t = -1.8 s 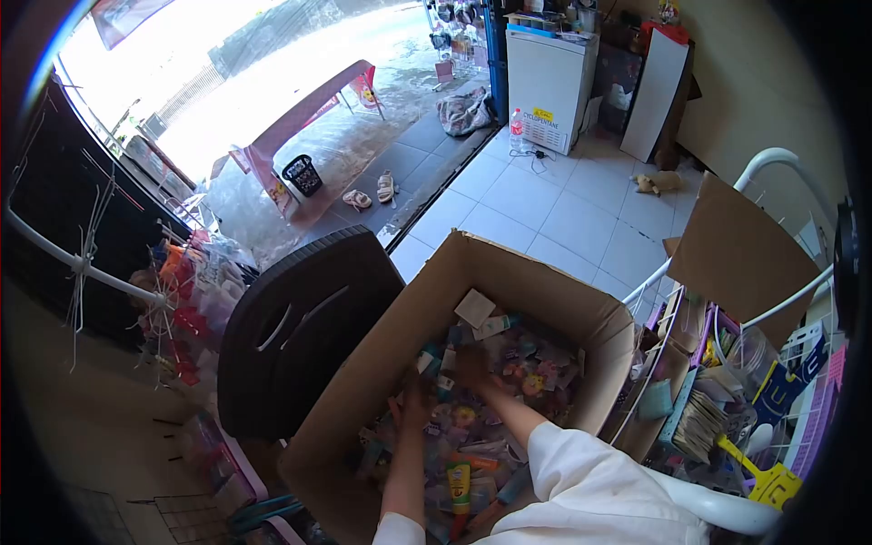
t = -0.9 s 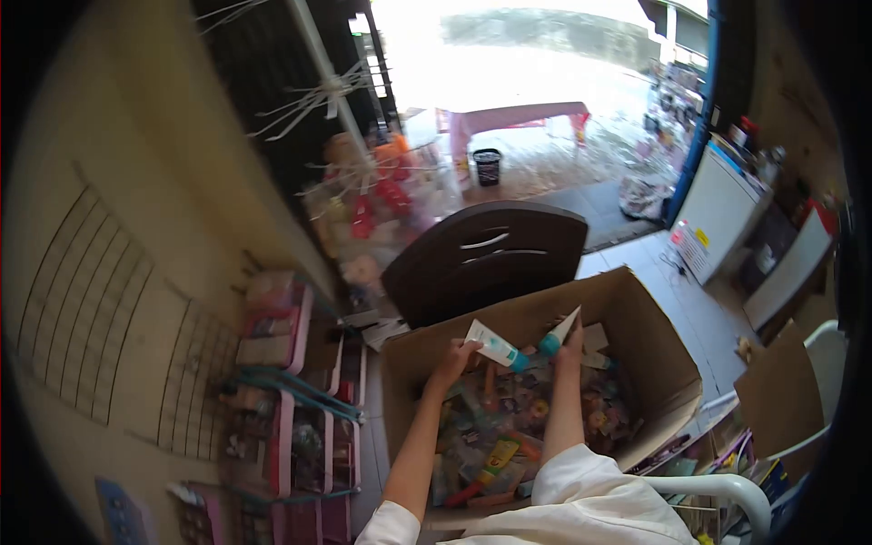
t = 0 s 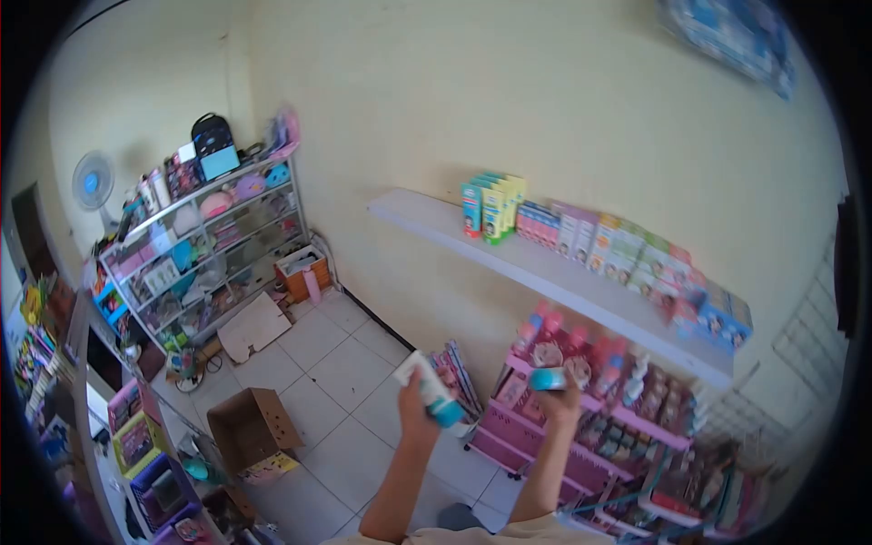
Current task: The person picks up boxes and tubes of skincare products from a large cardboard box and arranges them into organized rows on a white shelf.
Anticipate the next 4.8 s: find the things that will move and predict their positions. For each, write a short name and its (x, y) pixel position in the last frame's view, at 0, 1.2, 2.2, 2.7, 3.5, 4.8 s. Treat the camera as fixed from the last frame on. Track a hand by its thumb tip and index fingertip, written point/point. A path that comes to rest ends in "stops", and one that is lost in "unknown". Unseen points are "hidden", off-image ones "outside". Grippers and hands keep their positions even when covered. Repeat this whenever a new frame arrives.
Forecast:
white tube with teal cap: (548, 377) (442, 181) (464, 192) (463, 192) (461, 185) (461, 185)
white tube with teal cap: (429, 388) (426, 178) (453, 191) (453, 190) (449, 203) (458, 203)
left hand: (414, 365)/(430, 363) (440, 180)/(438, 178) (462, 192)/(464, 192) (462, 190)/(463, 192) (446, 196)/(445, 190) (457, 179)/(466, 180)
right hand: (572, 366)/(560, 360) (429, 196)/(452, 189) (441, 212)/(458, 203) (437, 211)/(456, 204) (442, 217)/(455, 211) (452, 218)/(468, 215)

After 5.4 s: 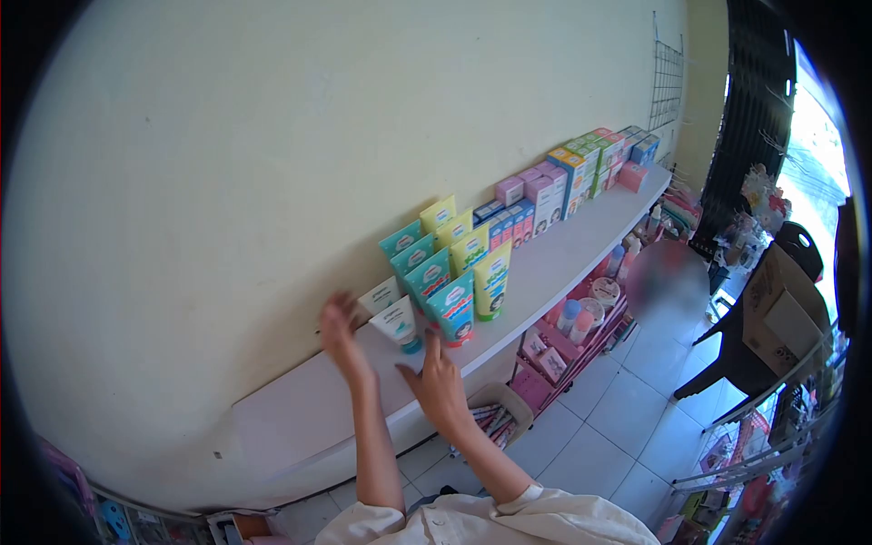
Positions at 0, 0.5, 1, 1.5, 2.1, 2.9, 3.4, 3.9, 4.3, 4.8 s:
white tube with teal cap: hidden hidden hidden hidden (794, 344) (794, 344) (804, 290) (779, 255) (766, 257) (758, 265)
left hand: (327, 310)/(336, 295) (634, 358)/(631, 351) (727, 352)/(724, 352) (765, 283)/(763, 282) (786, 247)/(785, 245) (776, 269)/(774, 269) (782, 277)/(777, 283) (777, 246)/(779, 255) (762, 247)/(763, 252) (762, 260)/(756, 259)
right hand: (406, 362)/(433, 332) (596, 417)/(589, 396) (744, 390)/(743, 390) (793, 327)/(793, 333) (831, 287)/(832, 288) (791, 359)/(794, 353) (805, 289)/(804, 296) (785, 270)/(783, 277) (754, 320)/(753, 319) (799, 241)/(801, 240)

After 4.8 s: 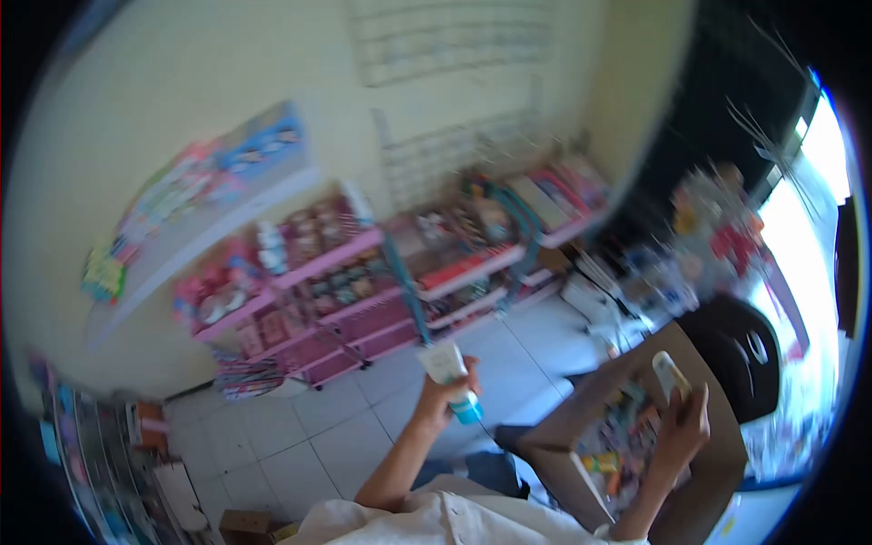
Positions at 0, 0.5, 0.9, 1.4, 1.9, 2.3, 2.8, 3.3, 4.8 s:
white tube with teal cap: (451, 380) (236, 433) (176, 427) (132, 376) (92, 334) (95, 309) stops
small pale yellow tube with white cap: (672, 377) (214, 415) (144, 400) (121, 349) (115, 320) (111, 331) (106, 333) (106, 333) (95, 316)
left hand: (470, 379)/(470, 364) (243, 431)/(232, 424) (174, 413)/(165, 413) (131, 358)/(130, 359) (83, 337)/(90, 334) (86, 306)/(91, 305) (88, 300)/(91, 296) (89, 302)/(90, 298) (98, 323)/(95, 315)
right hand: (679, 394)/(691, 391) (215, 413)/(226, 416) (143, 401)/(148, 392) (123, 361)/(118, 347) (114, 332)/(114, 320) (109, 340)/(111, 328) (105, 340)/(107, 329) (105, 340)/(106, 328) (102, 332)/(95, 322)

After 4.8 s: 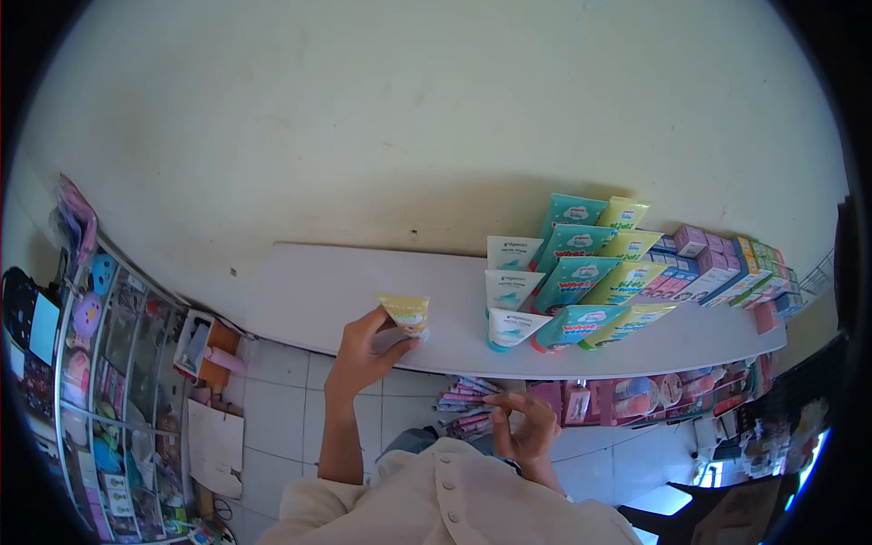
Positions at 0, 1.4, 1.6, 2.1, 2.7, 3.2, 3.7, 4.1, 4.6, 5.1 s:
small pale yellow tube with white cap: (406, 315) hidden hidden hidden hidden hidden hidden hidden (396, 299) (396, 299)
yellow tube with green edge: hidden hidden hidden (722, 543) (722, 543) (746, 526) hidden (757, 487) outside outside
yellow tube with green edge: hidden hidden hidden hidden hidden (726, 507) (739, 512) hidden outside outside
left hand: (416, 342)/(409, 313) (748, 510)/(751, 500) (750, 510)/(754, 501) (773, 485)/(775, 481) unknown
right hand: (496, 408)/(517, 395) outside outside unknown

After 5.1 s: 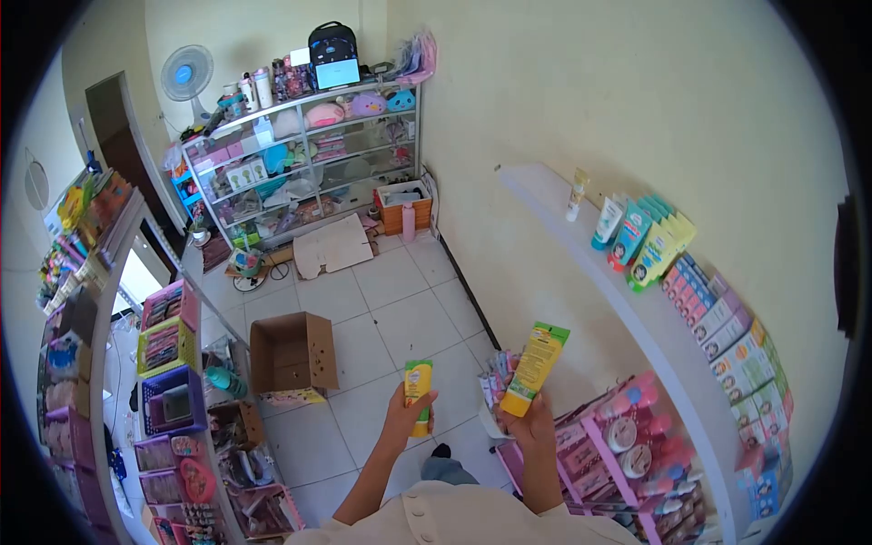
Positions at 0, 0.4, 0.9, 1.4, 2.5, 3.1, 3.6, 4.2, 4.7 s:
yellow tube with green edge: (418, 394) (481, 295) (519, 185) (566, 165) (560, 159) (540, 156) (570, 206) (585, 209) (585, 208)
yellow tube with green edge: (534, 369) (562, 273) (571, 221) (572, 214) (595, 198) stops
left hand: (434, 392)/(424, 391) (497, 296)/(486, 295) (533, 198)/(525, 183) (575, 186)/(573, 170) (572, 176)/(567, 164) (528, 152)/(544, 162) (550, 185)/(554, 159) (564, 204)/(570, 188) (568, 203)/(573, 191)
right hand: (543, 397)/(515, 367) (546, 285)/(559, 273) (553, 227)/(578, 228) (561, 225)/(580, 224) (581, 212)/(601, 215) (537, 190)/(554, 184) (561, 212)/(579, 208) (572, 215)/(591, 218) (563, 219)/(585, 225)

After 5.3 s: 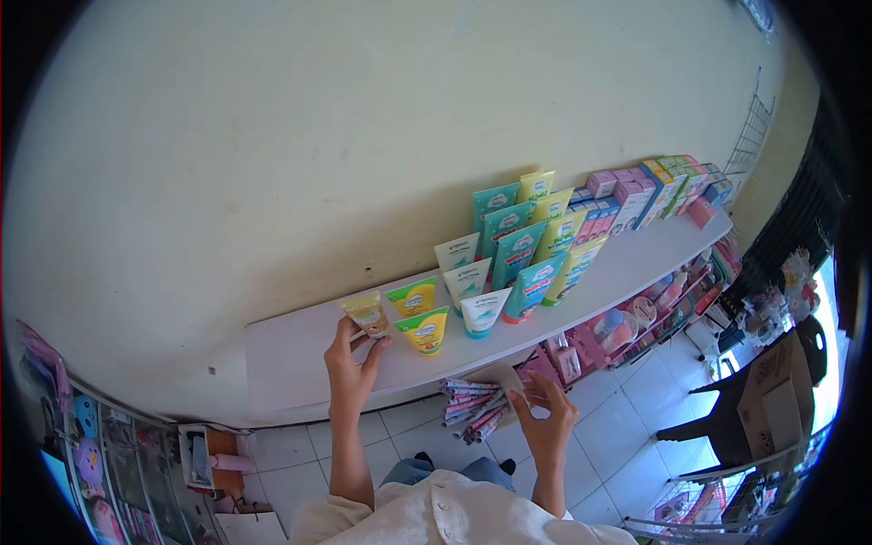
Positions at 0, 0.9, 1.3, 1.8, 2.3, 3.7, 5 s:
light blue tube with white cap: hidden hidden hidden hidden (742, 401) (742, 401) (768, 348)
left hand: (389, 342)/(367, 318) (716, 375)/(715, 363) (727, 407)/(728, 397) (777, 369)/(777, 362) (799, 346)/(799, 339) (774, 396)/(768, 390) (797, 334)/(793, 338)
right hand: (512, 394)/(532, 374) (733, 457)/(737, 455) (749, 480)/(749, 482) (793, 423)/(792, 425) (813, 405)/(813, 404) (800, 418)/(799, 420) (773, 415)/(775, 415)

